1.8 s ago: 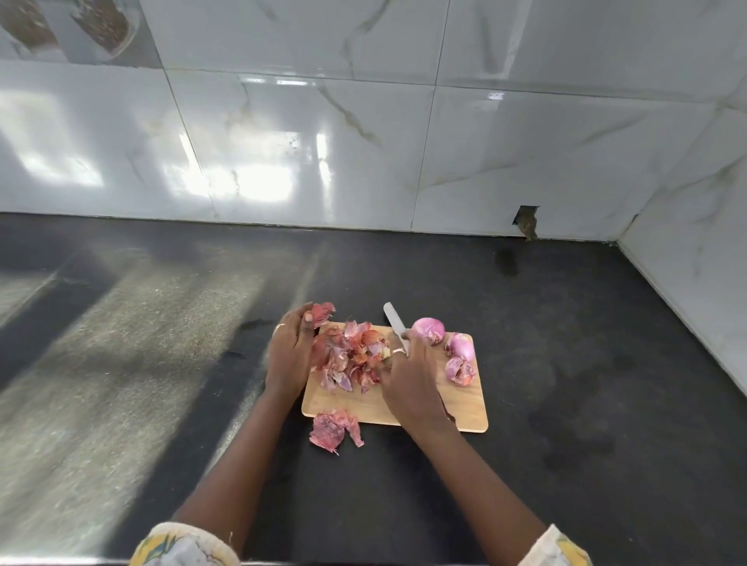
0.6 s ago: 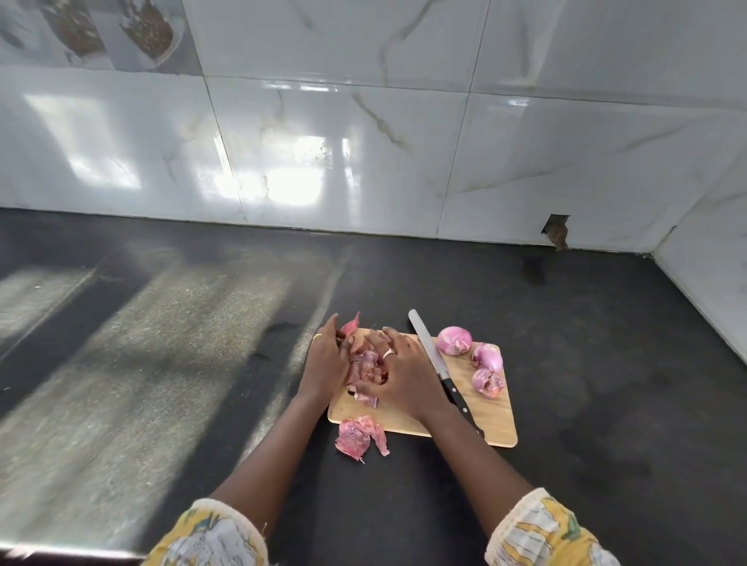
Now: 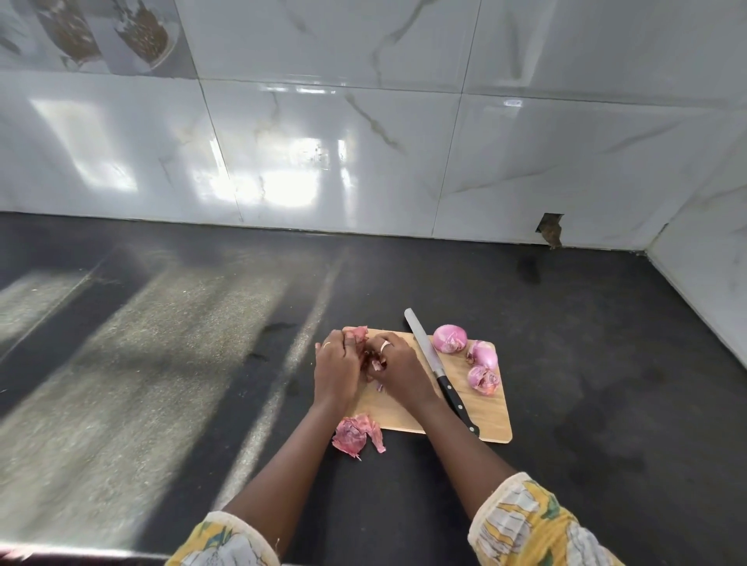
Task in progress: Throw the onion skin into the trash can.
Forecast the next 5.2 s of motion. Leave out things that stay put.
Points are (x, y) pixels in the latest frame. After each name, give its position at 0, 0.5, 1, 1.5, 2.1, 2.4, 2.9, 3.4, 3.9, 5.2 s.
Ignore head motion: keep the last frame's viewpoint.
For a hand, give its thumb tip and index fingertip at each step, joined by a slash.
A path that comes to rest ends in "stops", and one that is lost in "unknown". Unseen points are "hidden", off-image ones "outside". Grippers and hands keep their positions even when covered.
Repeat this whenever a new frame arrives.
pile of onion skins: (363, 354) (387, 342) (538, 389) outside outside outside hidden hidden hidden hidden
small clump of onion skins: (356, 434) (356, 434) (356, 434) (356, 434) (356, 434) (356, 434) (356, 434) (356, 434) (356, 434) (398, 376)
left hand: (345, 333)/(354, 347) (369, 314)/(389, 313) (557, 356)/(554, 364) outside outside outside outside outside outside (360, 343)/(370, 337)
right hand: (371, 365)/(362, 349) (386, 329)/(381, 318) (540, 379)/(531, 355) outside outside outside outside outside outside (410, 365)/(407, 362)

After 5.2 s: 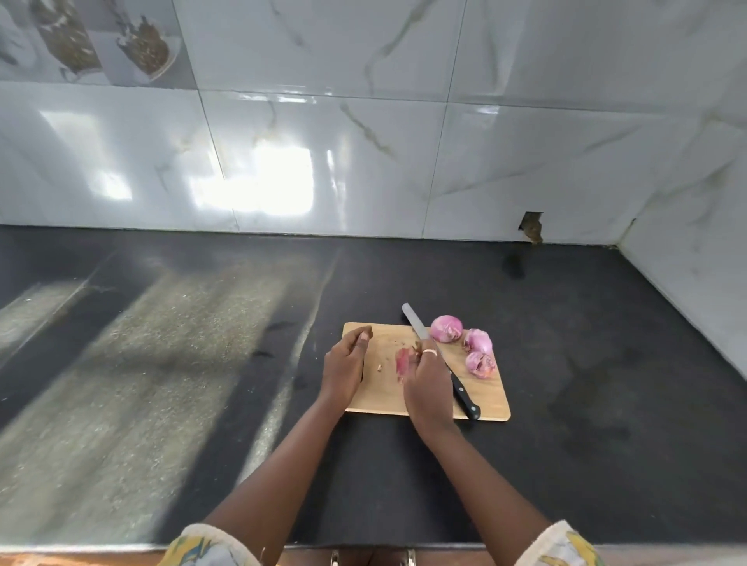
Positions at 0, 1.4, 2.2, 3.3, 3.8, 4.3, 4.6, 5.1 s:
small clump of onion skins: (403, 362) (381, 350) (364, 352) (426, 344) (523, 513) outside outside outside
left hand: (364, 334)/(372, 329) (368, 336)/(380, 329) (348, 328)/(372, 331) (406, 315)/(434, 323) (657, 454)/(679, 441) outside outside outside
right hand: (413, 352)/(410, 350) (397, 332)/(391, 346) (386, 367)/(364, 352) (440, 340)/(440, 331) (668, 461)/(648, 442) outside outside outside

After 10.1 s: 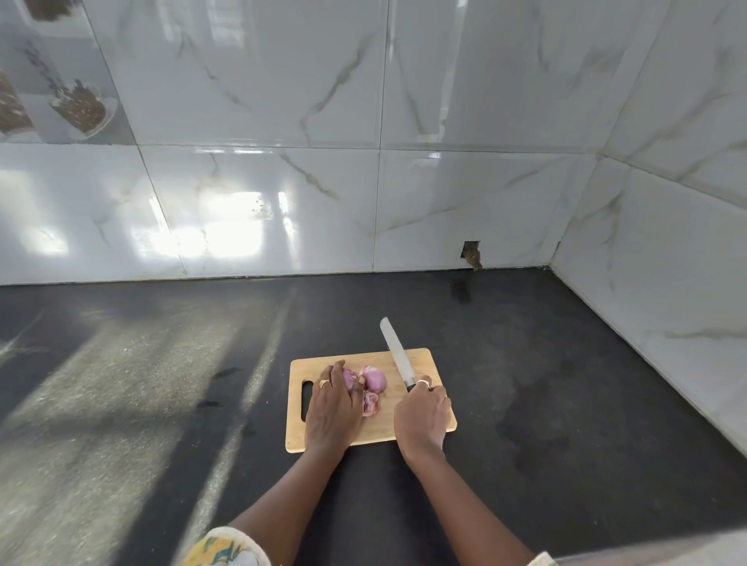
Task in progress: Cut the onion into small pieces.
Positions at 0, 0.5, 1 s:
left hand: (357, 376)/(338, 359) (359, 377)/(332, 349) (333, 358)/(329, 348)
right hand: (421, 394)/(423, 379) (418, 409)/(427, 390) (419, 376)/(432, 371)

